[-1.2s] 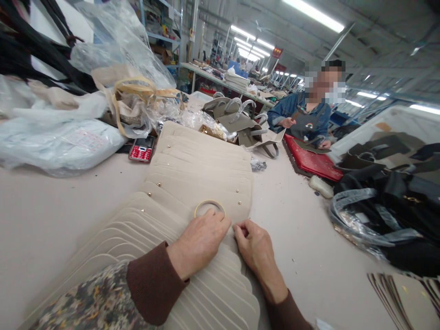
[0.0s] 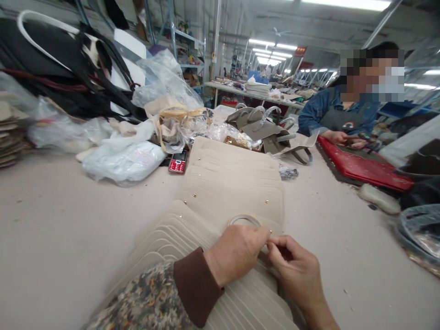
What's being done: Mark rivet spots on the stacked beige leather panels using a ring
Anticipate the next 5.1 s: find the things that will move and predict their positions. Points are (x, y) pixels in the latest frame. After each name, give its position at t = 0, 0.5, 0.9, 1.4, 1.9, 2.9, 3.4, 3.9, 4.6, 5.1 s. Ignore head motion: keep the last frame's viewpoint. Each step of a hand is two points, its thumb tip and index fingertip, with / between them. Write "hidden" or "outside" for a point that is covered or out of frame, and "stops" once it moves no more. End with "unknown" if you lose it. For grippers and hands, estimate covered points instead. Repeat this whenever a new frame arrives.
thin yellow tape roll (ring): (244, 224) (237, 216) (237, 218) (236, 219) (236, 217) (248, 224) (250, 226) (239, 216) stops
left hand: (260, 244)/(262, 246) (250, 237)/(252, 243) (251, 239)/(252, 245) (251, 239)/(252, 244) (250, 235)/(252, 242) (262, 243)/(269, 235) (264, 241)/(264, 248) (252, 238)/(254, 243) stops
right hand: (269, 242)/(265, 245) (274, 235)/(272, 239) (270, 240)/(266, 246) (273, 245)/(269, 248) (270, 241)/(267, 249) (273, 243)/(264, 245) (272, 233)/(272, 238) (269, 231)/(264, 233) (267, 226)/(265, 224) (271, 232)/(268, 231)

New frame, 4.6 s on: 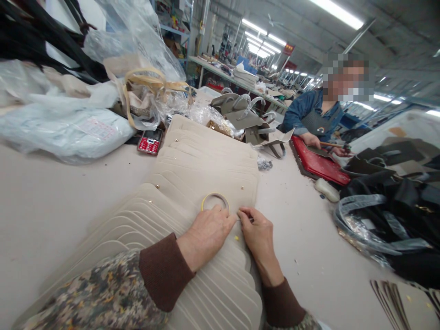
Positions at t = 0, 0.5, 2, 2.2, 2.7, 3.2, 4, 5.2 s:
thin yellow tape roll (ring): (214, 204) (214, 204) (215, 201) (220, 204) (221, 206) (225, 207) (213, 202) (219, 206)
left hand: (227, 224)/(228, 228) (227, 224)/(228, 228) (222, 219)/(226, 225) (229, 221)/(238, 217) (232, 222)/(240, 213) (233, 220)/(234, 229) (225, 222)/(226, 227) (233, 220)/(244, 207)
right hand: (242, 212)/(239, 211) (245, 218)/(241, 217) (237, 225)/(235, 234) (239, 223)/(241, 238) (242, 223)/(235, 225) (246, 213)/(245, 218) (240, 217)/(236, 220) (242, 221)/(237, 221)

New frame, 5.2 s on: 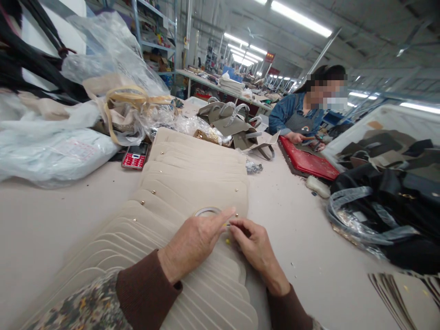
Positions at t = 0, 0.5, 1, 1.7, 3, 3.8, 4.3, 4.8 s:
thin yellow tape roll (ring): (208, 215) (209, 214) (213, 213) (214, 201) (211, 205) (215, 205) (213, 208) (207, 205)
left hand: (223, 229)/(233, 214) (222, 231)/(226, 229) (226, 223)/(226, 233) (225, 221)/(226, 224) (221, 221)/(224, 227) (228, 224)/(237, 212) (226, 224)/(226, 228) (219, 220)/(221, 225)
right hand: (232, 229)/(228, 229) (232, 230)/(225, 234) (233, 222)/(231, 227) (241, 216)/(241, 221) (235, 225)/(232, 229) (238, 223)/(232, 215) (237, 225)/(232, 227) (236, 219)/(236, 225)

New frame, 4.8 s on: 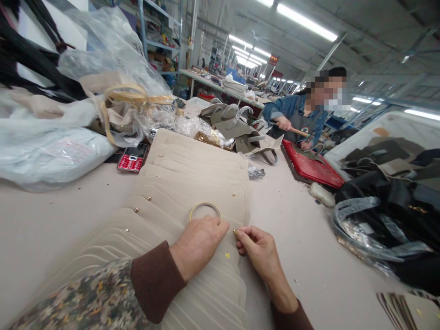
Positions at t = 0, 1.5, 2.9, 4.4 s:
left hand: (218, 231)/(221, 236) (228, 230)/(236, 222) (221, 226)/(222, 230) (218, 230)/(220, 235)
right hand: (237, 230)/(236, 236) (234, 245)/(232, 254) (244, 221)/(242, 219) (231, 229)/(227, 234)

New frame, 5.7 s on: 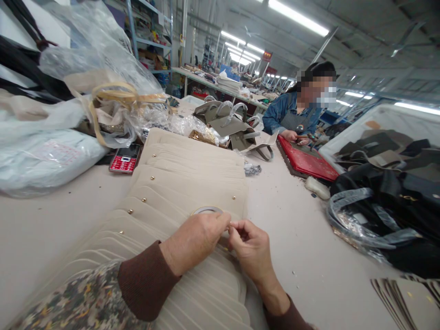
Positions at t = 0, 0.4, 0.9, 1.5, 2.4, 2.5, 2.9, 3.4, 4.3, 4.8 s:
thin yellow tape roll (ring): (209, 214) (202, 208) (202, 210) (202, 210) (202, 206) (205, 206) (211, 212) (211, 214) (204, 209) (204, 209)
left hand: (222, 229)/(223, 235) (214, 225)/(218, 229) (217, 229)/(218, 233) (216, 228)/(217, 233) (212, 223)/(217, 227) (215, 224)/(220, 228) (224, 231)/(233, 218) (223, 228)/(224, 234) (217, 226)/(219, 232) (218, 227)/(218, 233)
right hand: (231, 228)/(227, 230) (236, 221)/(234, 224) (230, 227)/(227, 232) (230, 227)/(227, 228) (227, 231)/(231, 247) (227, 232)/(232, 250) (234, 229)/(227, 226) (234, 228)/(230, 231) (230, 227)/(225, 229) (232, 230)/(229, 232)

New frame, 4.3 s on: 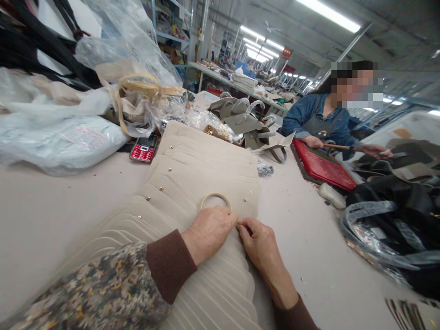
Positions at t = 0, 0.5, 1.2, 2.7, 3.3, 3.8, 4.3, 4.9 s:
thin yellow tape roll (ring): (216, 204) (216, 203) (213, 203) (217, 205) (216, 205) (217, 205) (224, 208) (224, 208)
left hand: (228, 222)/(229, 227) (228, 223)/(229, 228) (227, 223)/(225, 228) (230, 224)/(230, 228) (229, 224)/(229, 229) (230, 222)/(232, 229) (235, 226)/(245, 211) (235, 222)/(236, 227)
right hand: (240, 225)/(235, 226) (242, 228)/(238, 229) (234, 234)/(240, 249) (244, 218)/(241, 223) (245, 222)/(242, 224) (239, 222)/(237, 230) (247, 224)/(241, 217) (245, 225)/(241, 226)

